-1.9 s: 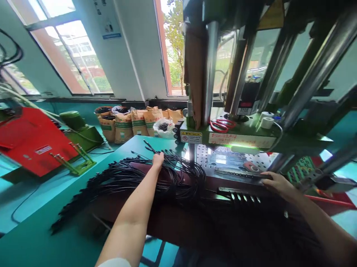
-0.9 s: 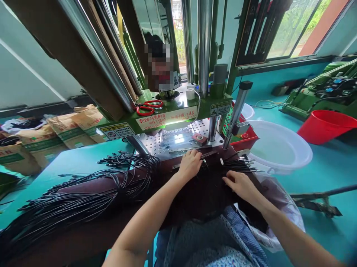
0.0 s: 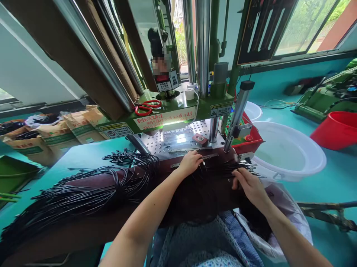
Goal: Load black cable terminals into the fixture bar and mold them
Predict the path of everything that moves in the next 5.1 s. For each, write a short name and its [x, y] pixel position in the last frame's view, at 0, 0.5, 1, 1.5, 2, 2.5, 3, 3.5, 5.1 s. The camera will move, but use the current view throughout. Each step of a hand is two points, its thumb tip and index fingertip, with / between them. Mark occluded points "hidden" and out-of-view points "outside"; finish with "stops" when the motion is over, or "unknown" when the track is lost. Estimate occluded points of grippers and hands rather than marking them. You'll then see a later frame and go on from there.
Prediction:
slotted metal fixture bar: [201, 159] [197, 159] [196, 160] [197, 159] [197, 159] [197, 160] [194, 161] [187, 147] [184, 136]
small bunch of black cables with terminals: [208, 182] [208, 182] [208, 182] [208, 182] [208, 182] [208, 182] [199, 182] [191, 170] [190, 153]
left hand: [203, 160]/[203, 158] [203, 158]/[202, 161] [203, 158]/[202, 161] [203, 158]/[202, 162] [203, 158]/[202, 162] [203, 159]/[202, 162] [197, 193]/[196, 197] [199, 182]/[204, 184] [171, 139]/[169, 135]
right hand: [235, 173]/[233, 178] [215, 166]/[219, 174] [215, 166]/[219, 174] [215, 167]/[219, 175] [215, 167]/[219, 175] [213, 166]/[217, 172] [215, 155]/[210, 156] [206, 141]/[202, 142] [190, 132]/[189, 133]

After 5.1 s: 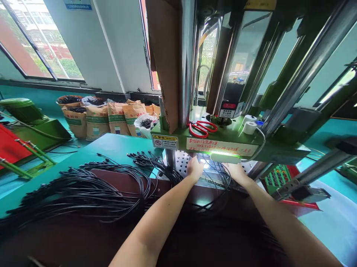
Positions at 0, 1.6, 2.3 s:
left hand: [201, 163]/[199, 157] [212, 161]/[212, 159] [211, 158]/[212, 157]

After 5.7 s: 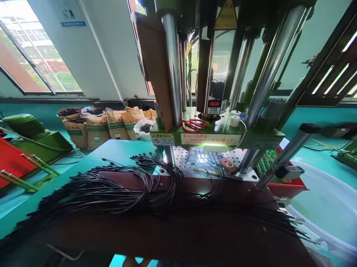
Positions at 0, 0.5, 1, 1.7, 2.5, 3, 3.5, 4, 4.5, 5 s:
small bunch of black cables with terminals: hidden hidden hidden hidden [253, 206] [259, 212] [244, 259] outside [220, 226] [231, 236]

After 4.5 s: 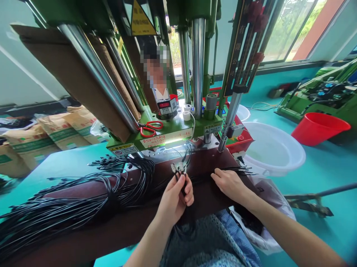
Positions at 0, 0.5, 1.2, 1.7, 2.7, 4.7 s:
small bunch of black cables with terminals: [182, 191] [196, 194] [212, 200] [201, 197] [203, 204] hidden
left hand: [186, 175]/[187, 179] [202, 171]/[202, 174] [221, 191]/[218, 194] [206, 183]/[205, 188] [216, 186]/[209, 189] unknown
right hand: [217, 178]/[216, 180] [208, 217]/[204, 219] [225, 173]/[213, 170] [205, 167]/[197, 162] [222, 177]/[218, 179] [222, 180]/[217, 169]

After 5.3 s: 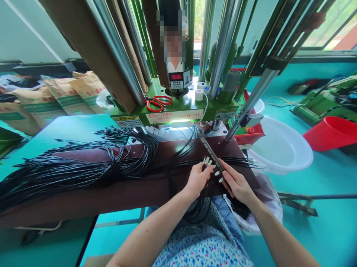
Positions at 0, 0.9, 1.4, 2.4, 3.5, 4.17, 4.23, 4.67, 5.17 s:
slotted metal fixture bar: [215, 158] [211, 161] [213, 162] [211, 166] [207, 151] [201, 149] stops
small bunch of black cables with terminals: [204, 185] [202, 189] [201, 188] [199, 192] [208, 175] [204, 171] stops
left hand: [215, 163]/[211, 170] [211, 163]/[206, 172] [203, 156]/[199, 169] [199, 157]/[195, 173] [190, 167]/[189, 170] [174, 158]/[174, 160] [176, 158]/[175, 160] [169, 161]/[168, 162] [166, 159]/[165, 162]
right hand: [224, 171]/[219, 159] [221, 173]/[216, 162] [223, 172]/[217, 162] [223, 175]/[215, 165] [225, 155]/[220, 155] [239, 163]/[236, 162] [238, 162]/[236, 163] [242, 162]/[237, 164] [244, 161]/[245, 163]

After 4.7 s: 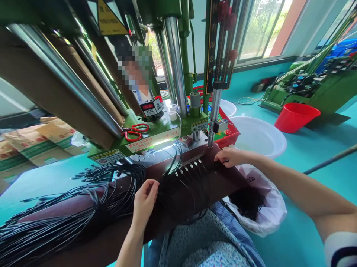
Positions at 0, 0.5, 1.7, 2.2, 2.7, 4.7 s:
small bunch of black cables with terminals: [175, 160] [175, 160] [175, 160] [172, 156] [170, 152] [174, 145]
left hand: [158, 184]/[158, 185] [154, 183]/[154, 186] [171, 155]/[172, 159] [170, 156]/[171, 159] [169, 157]/[169, 159] [171, 135]/[177, 134]
right hand: [226, 163]/[222, 166] [228, 162]/[229, 163] [188, 145]/[185, 144] unknown

